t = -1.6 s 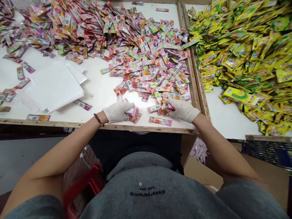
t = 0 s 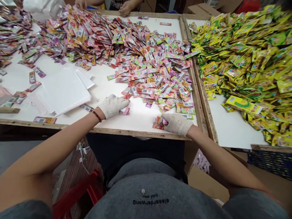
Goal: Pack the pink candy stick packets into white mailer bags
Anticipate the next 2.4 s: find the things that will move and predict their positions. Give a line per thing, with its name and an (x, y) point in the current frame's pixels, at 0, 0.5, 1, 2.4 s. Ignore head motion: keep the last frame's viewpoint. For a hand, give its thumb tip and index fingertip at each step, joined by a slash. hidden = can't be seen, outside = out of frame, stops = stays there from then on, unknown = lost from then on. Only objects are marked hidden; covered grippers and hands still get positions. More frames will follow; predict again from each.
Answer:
bunch of pink candy packets: (160, 122) (148, 96) (158, 110) (173, 101)
small bunch of pink candy packets: (125, 109) (135, 99) hidden (148, 126)
left hand: (121, 107)/(125, 108) (131, 104)/(134, 99) unknown
right hand: (164, 125)/(163, 122) (152, 100)/(150, 98) (158, 117)/(152, 112) (167, 105)/(167, 103)

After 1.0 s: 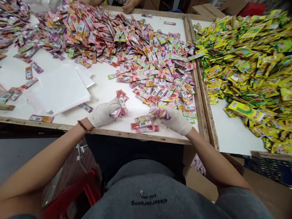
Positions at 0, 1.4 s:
bunch of pink candy packets: (160, 113) (175, 105)
right hand: (159, 120)/(154, 114) (169, 109)/(170, 106)

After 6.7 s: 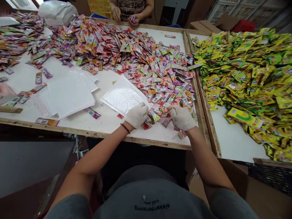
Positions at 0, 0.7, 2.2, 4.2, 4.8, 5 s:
white bubble mailer bag: (124, 99) (125, 98) (147, 74) (142, 132) (141, 127) (140, 127)
left hand: (145, 113)/(147, 114) (146, 111)/(144, 112) (126, 48)/(125, 56) (128, 146)/(121, 134) (129, 143)/(127, 150) (129, 142)/(123, 145)
right hand: (168, 108)/(167, 112) (160, 118)/(161, 122) (178, 58)/(180, 64) (200, 154)/(195, 149) (159, 134)/(166, 142) (155, 133)/(160, 132)

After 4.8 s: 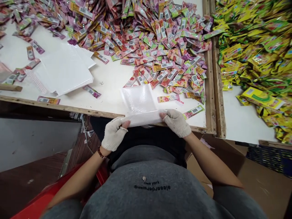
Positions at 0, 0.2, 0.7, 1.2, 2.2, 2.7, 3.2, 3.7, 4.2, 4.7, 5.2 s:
bunch of pink and green candy packets: hidden hidden hidden hidden (181, 86) (160, 86) (182, 83) (183, 84) (183, 87) (165, 96) (173, 108)
small bunch of pink candy packets: hidden hidden hidden hidden hidden (151, 88) (155, 71) (167, 68) (166, 67) (156, 86) (153, 91)
left hand: (129, 121)/(126, 128) (129, 121)/(122, 123) unknown
right hand: (160, 113)/(167, 121) (156, 113)/(161, 112) (156, 104)/(151, 98) (162, 89)/(167, 78) (184, 89)/(180, 88) (159, 89)/(160, 87) (184, 90)/(178, 83) (183, 90)/(181, 86) (177, 91)/(175, 89) (170, 93)/(163, 90) (172, 106)/(165, 104)

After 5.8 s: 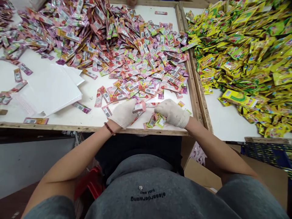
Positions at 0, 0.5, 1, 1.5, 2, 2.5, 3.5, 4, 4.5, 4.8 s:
white bubble mailer bag: (55, 89) (55, 89) (55, 89) (55, 89) (55, 89) (55, 89) (55, 89) (55, 89) (47, 92) (86, 95)
bunch of pink and green candy packets: (158, 119) (160, 103) (155, 103) (145, 110) (154, 99) (147, 91) (152, 100) (138, 106) (138, 114) (145, 109)
small bunch of pink candy packets: (140, 108) (150, 119) (157, 123) (129, 115) (153, 121) (146, 119) (124, 101) hidden hidden hidden
left hand: (136, 113)/(135, 106) (145, 122)/(146, 117) (153, 125)/(151, 122) (127, 120)/(127, 112) (145, 122)/(147, 117) (140, 122)/(142, 118) (134, 102)/(127, 102) unknown
right hand: (160, 115)/(156, 116) (160, 106)/(158, 103) (155, 105)/(154, 103) (147, 113)/(146, 109) (153, 104)/(154, 102) (149, 99)/(147, 92) (142, 99)/(145, 94) (131, 107)/(133, 96) (131, 113)/(131, 103) (136, 114)/(140, 103)

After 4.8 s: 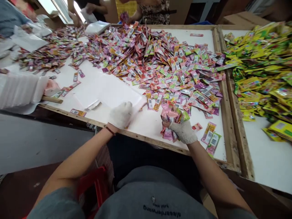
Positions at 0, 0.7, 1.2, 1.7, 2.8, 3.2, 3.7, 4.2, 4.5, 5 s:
white bubble mailer bag: (121, 97) (139, 115) (137, 109) (137, 107) (134, 99) (130, 102) (146, 100) (159, 89) (170, 81) (181, 83)
bunch of pink and green candy packets: (172, 120) (169, 124) (163, 125) (163, 123) (160, 122) (159, 120) (169, 104) (185, 77) (189, 61) (183, 77)
left hand: (128, 110)/(129, 109) (160, 123)/(161, 125) (158, 116)/(158, 119) (158, 113)/(158, 113) (157, 112)/(158, 112) (151, 108)/(149, 112) (156, 92)/(153, 89) (160, 77)/(160, 73) (165, 65)/(162, 62) (161, 77)/(160, 79)
right hand: (162, 123)/(168, 113) (167, 126)/(165, 119) (159, 123)/(162, 119) (159, 122)/(159, 117) (163, 111)/(159, 112) (163, 118)/(163, 116) unknown

